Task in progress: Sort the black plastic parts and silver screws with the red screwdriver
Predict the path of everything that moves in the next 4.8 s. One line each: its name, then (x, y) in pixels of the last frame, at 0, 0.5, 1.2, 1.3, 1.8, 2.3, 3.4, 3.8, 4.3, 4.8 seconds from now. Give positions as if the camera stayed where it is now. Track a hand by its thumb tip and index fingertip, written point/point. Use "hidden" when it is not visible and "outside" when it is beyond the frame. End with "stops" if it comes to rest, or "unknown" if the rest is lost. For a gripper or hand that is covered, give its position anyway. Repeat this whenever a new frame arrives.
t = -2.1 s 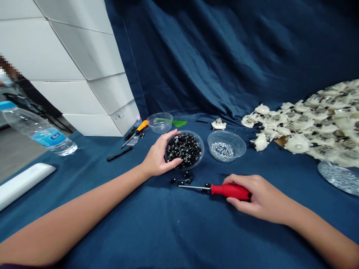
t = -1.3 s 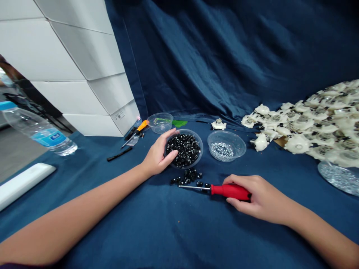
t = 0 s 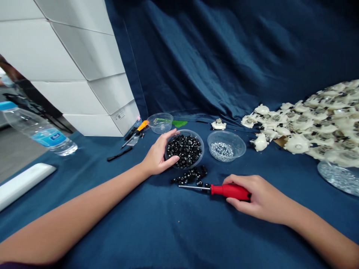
left hand: (180, 159)/(177, 130) (179, 154)/(176, 130) (175, 149)/(182, 136) (169, 142)/(182, 136) (167, 134)/(178, 143) (173, 146)/(177, 133) (171, 141)/(178, 133) (170, 140)/(178, 134) (171, 141)/(178, 133) (168, 136)/(175, 134)

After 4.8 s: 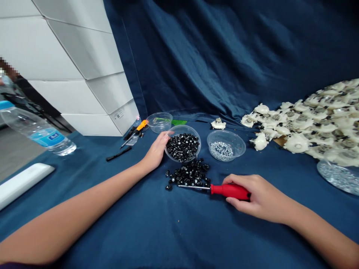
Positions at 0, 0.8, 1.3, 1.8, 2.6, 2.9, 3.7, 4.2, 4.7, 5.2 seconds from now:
left hand: (168, 135)/(175, 134) (164, 132)/(169, 134) (169, 137)/(172, 134) (170, 139)/(172, 134) (170, 138)/(168, 131) (165, 132)/(171, 131) stops

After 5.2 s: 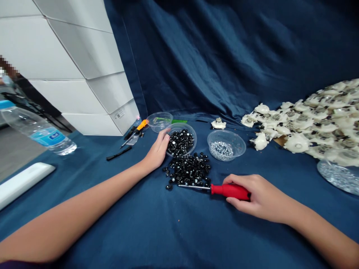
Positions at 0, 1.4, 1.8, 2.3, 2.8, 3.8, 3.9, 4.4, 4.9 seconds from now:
clear plastic bowl: (181, 140) (177, 140) (177, 140) (172, 136) (173, 136) (174, 138) (178, 140) stops
left hand: (169, 136)/(173, 130) (160, 130)/(173, 132) (161, 128)/(173, 136) (159, 130)/(167, 131) (159, 130)/(167, 131) (161, 131)/(169, 131) (166, 135)/(170, 131) (168, 135)/(171, 131) (167, 138)/(171, 131)

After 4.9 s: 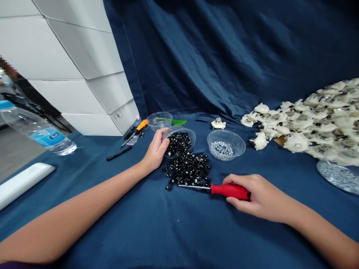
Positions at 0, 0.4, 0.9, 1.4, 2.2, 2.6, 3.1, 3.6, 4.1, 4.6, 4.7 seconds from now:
clear plastic bowl: (180, 141) (180, 141) (181, 141) (181, 141) (178, 139) (182, 140) (185, 144) (187, 152) (187, 156) (177, 136) (174, 134)
pile of black plastic parts: (185, 162) (185, 162) (185, 162) (184, 163) (185, 164) (186, 163) (187, 167) (187, 171) (187, 166) stops
left hand: (167, 138)/(171, 131) (165, 137)/(171, 130) (168, 139)/(171, 129) (168, 139)/(172, 128) (162, 133)/(169, 130) (172, 146)/(174, 126) (178, 161)/(180, 132) (185, 173)/(187, 143) (186, 179)/(191, 148) (176, 148)/(169, 129) (170, 139)/(166, 129)

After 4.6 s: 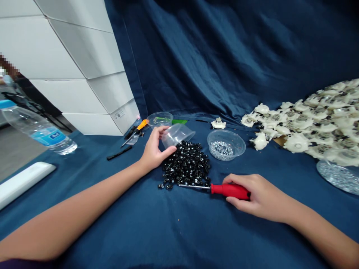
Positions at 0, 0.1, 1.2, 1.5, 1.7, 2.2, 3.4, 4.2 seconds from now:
clear plastic bowl: (177, 136) (175, 134) (177, 133) (181, 136) (185, 144) (177, 135) (176, 129) (181, 128)
small empty clear bowl: (160, 120) (160, 120) (160, 119) (156, 123) stops
left hand: (176, 148)/(170, 129) (170, 139)/(166, 129) (168, 137)/(167, 125) (181, 152)/(175, 128) (182, 157)/(181, 134) (171, 141)/(166, 132) (165, 132)/(156, 123) (172, 136)/(168, 127)

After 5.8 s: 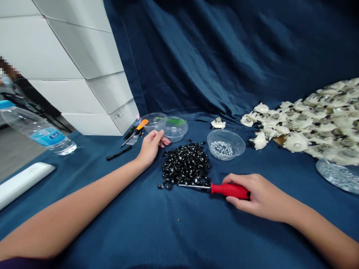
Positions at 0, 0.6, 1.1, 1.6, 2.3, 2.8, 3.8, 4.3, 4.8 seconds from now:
left hand: (165, 131)/(162, 140) (184, 186)/(195, 146) (192, 172)/(192, 158) (191, 167)/(187, 159) (186, 193)/(199, 158) (193, 174)/(195, 160) (188, 164)/(190, 162) (183, 158)/(184, 157) (178, 151)/(182, 153)

